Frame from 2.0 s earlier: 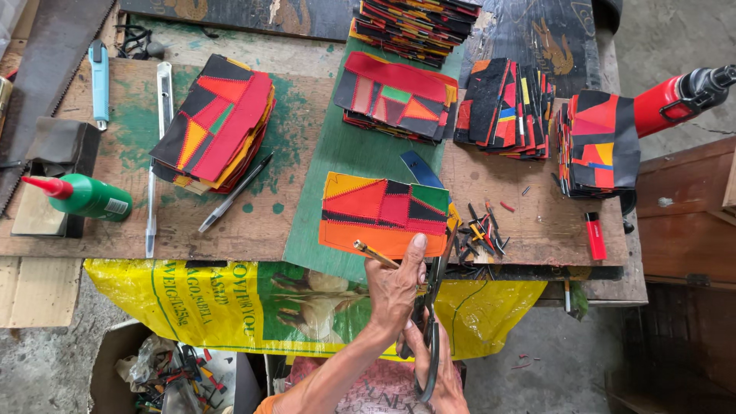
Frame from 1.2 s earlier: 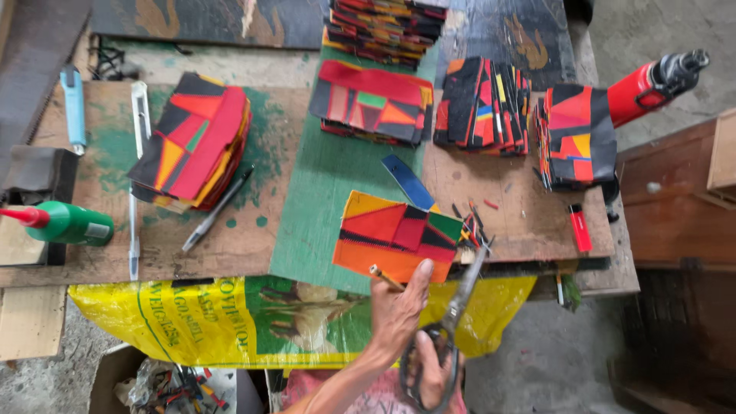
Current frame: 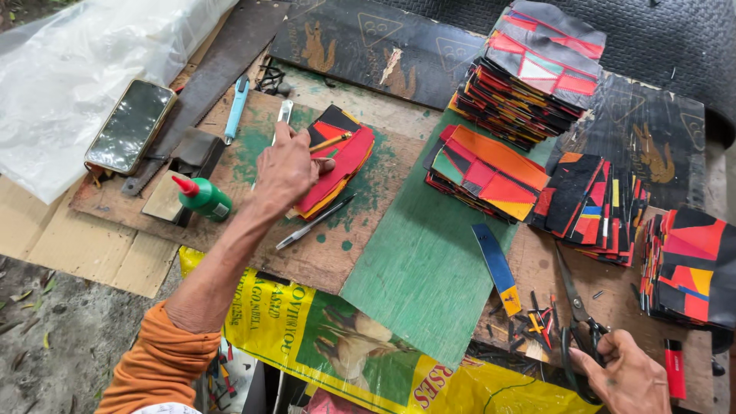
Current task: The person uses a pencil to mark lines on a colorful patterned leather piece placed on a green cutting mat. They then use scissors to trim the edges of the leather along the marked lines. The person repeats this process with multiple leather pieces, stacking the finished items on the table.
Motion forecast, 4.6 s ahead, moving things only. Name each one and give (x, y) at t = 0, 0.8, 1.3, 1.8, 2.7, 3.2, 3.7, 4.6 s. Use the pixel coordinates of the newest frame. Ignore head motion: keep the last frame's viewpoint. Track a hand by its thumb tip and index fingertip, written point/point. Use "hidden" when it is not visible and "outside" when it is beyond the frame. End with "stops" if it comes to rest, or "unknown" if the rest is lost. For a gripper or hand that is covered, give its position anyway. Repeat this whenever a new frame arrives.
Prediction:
patchwork leather piece with crimson band: (331, 159) (417, 291) (433, 283) (427, 283) stops
yellow pencil: (325, 144) (358, 274) (375, 261) (423, 231) (437, 240) stops
blue and yellow template strip: (497, 268) (494, 269) (495, 281) (436, 262) stops
left hand: (329, 163)/(303, 152) (395, 297)/(384, 300) (394, 279)/(394, 267) (413, 248)/(421, 243) (417, 252)/(424, 247) (416, 253)/(423, 246) (408, 253)/(417, 250) (411, 250)/(414, 248)
right hand: (574, 355)/(603, 351) (498, 304)/(512, 281) (520, 313)/(531, 287) (464, 318)/(466, 307) (456, 327)/(455, 314) (455, 332)/(455, 314) stops

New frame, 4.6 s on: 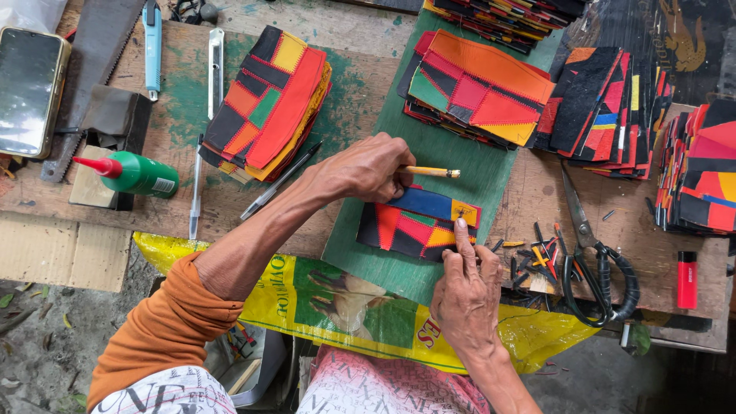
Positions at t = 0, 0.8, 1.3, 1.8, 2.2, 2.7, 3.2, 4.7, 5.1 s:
yellow pencil: (427, 171) (426, 168) (426, 170) (426, 171) (427, 171) (426, 172) (424, 175) (461, 113) (508, 186)
left hand: (395, 185)/(399, 181) (395, 185)/(402, 180) (394, 186)/(400, 182) (394, 184)/(401, 182) (393, 184)/(401, 182) (394, 184)/(401, 182) (391, 187)/(398, 184) (446, 148)/(437, 147) (492, 214)/(490, 204)
right hand: (450, 275)/(449, 256) (449, 276)/(448, 255) (450, 275)/(448, 253) (451, 273)/(450, 255) (450, 273)/(449, 254) (452, 274)/(449, 253) (446, 275)/(449, 214) (424, 249)/(409, 201) (418, 248)/(416, 219)

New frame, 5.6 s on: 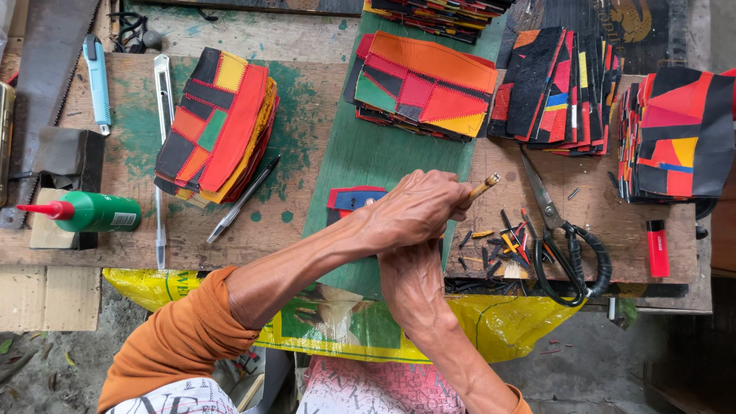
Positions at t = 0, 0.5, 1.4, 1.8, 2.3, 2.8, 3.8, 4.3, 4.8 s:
yellow pencil: (477, 191) (477, 182) (461, 178) (443, 171) (369, 150) (376, 168) (365, 163) (318, 192) (324, 195)
left hand: (454, 208)/(458, 204) (460, 204)/(458, 198) (450, 199)/(446, 191) (439, 197)/(436, 188) (383, 171)/(380, 170) (385, 187)/(380, 181) (375, 184)/(373, 178) (331, 198)/(328, 190) (334, 205)/(328, 199)
right hand: (385, 248)/(380, 216) (389, 246)/(387, 217) (392, 251)/(385, 217) (391, 257)/(378, 215) (391, 254)/(371, 207) (388, 253)/(371, 218) (390, 251)/(366, 208) (389, 250)/(360, 204) (389, 250)/(360, 204)

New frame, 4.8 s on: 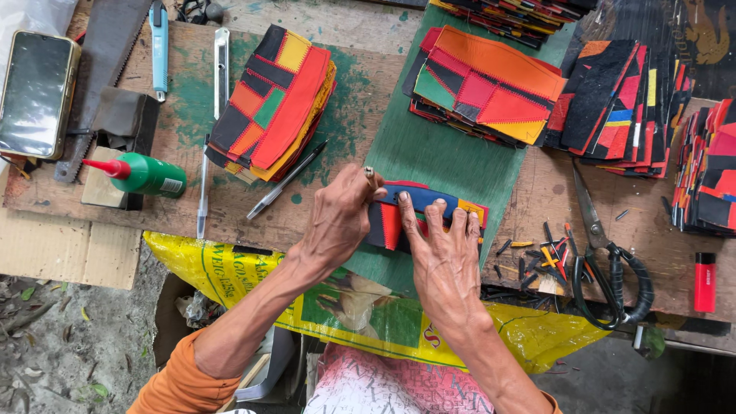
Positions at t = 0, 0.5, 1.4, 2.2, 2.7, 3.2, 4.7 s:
yellow pencil: (371, 181) (377, 162) (471, 171) (502, 204) (353, 169) (364, 172) (463, 193)
blue and yellow template strip: (430, 201) (433, 200) (432, 201) (425, 199) (486, 201) (485, 199) (508, 202)
left hand: (380, 192)/(376, 185) (389, 183)/(388, 176) (469, 201)/(469, 193) (462, 225)/(480, 215) (380, 183)/(380, 182) (385, 185)/(387, 184) (473, 210)/(472, 202)
right hand: (428, 244)/(406, 194) (428, 242)/(408, 193) (410, 250)/(415, 213) (407, 232)/(412, 205) (486, 220)/(490, 198) (485, 219)/(491, 195) (499, 219)/(511, 195)

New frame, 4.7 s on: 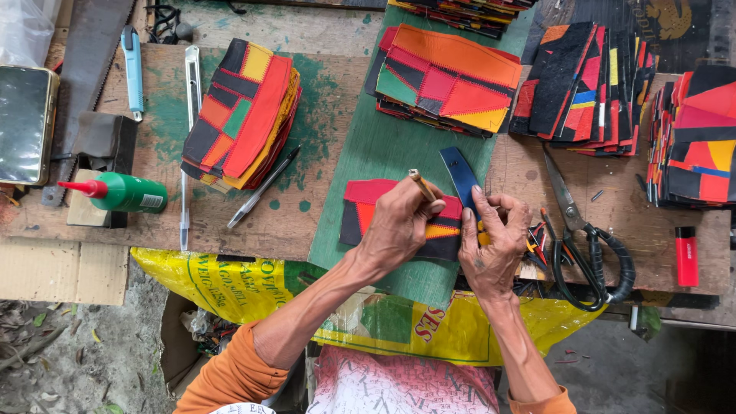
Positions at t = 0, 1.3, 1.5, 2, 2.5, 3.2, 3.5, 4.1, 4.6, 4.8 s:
patchwork leather piece with crimson band: (401, 219) (404, 227) (392, 228) (400, 258) (371, 262) (391, 268) (397, 268) (404, 273) (374, 218) (388, 217)
black-handled scissors: (574, 219) (580, 224) (576, 232) (535, 302) (479, 276) (457, 322) (460, 322) (461, 325) (450, 329) (445, 327)
yellow pencil: (424, 189) (370, 143) stops
blue and yellow template strip: (467, 193) (465, 211) stops
left hand: (440, 205)/(437, 197) (376, 230)/(342, 196) (364, 237)/(341, 206) (350, 250)/(355, 232) (402, 281)/(400, 258) (419, 282)/(421, 280) (424, 283)/(423, 288) (428, 285)/(431, 284) (391, 256)/(392, 226) (397, 257)/(403, 236)
right hand: (469, 212)/(476, 186) (593, 296)/(612, 267) (589, 299)/(604, 269) (487, 332)/(486, 339) (438, 312)/(443, 317) (432, 344)/(432, 342) (436, 340)/(433, 342) (437, 337)/(434, 349) (423, 360)/(430, 355) (423, 351)/(429, 352)

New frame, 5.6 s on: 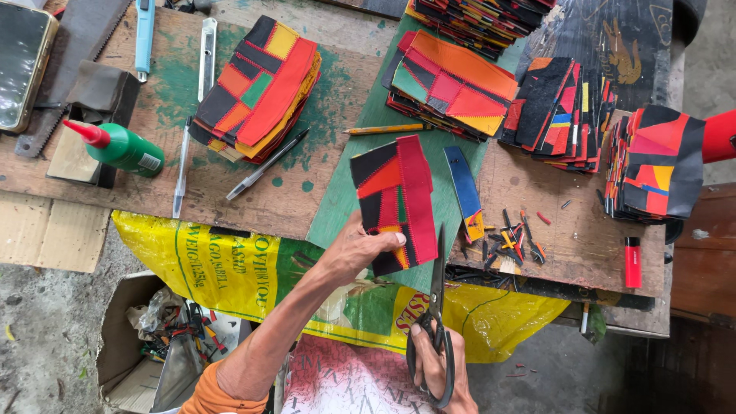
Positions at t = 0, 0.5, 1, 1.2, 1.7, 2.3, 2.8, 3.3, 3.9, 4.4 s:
patchwork leather piece with crimson band: (393, 206) (411, 241) (412, 259) (413, 260) (415, 261) (393, 261) (355, 266) (353, 269) (355, 270) (378, 255)
left hand: (405, 236)/(410, 221) (415, 259)/(417, 240) (417, 276)/(418, 257) (418, 275)/(418, 256) (420, 277)/(418, 255) (403, 253)/(405, 239) (379, 271)/(392, 258) (374, 276)/(389, 263) (376, 274)/(388, 263) (374, 252)/(387, 235)
right hand: (414, 328)/(416, 346) (408, 331)/(414, 325) (415, 319)/(414, 313) (422, 319)/(418, 323) (427, 325)/(423, 339) (418, 343)/(420, 343) (411, 347)/(419, 346) (411, 347)/(423, 348) (422, 343)/(424, 346) (430, 343)/(432, 355)

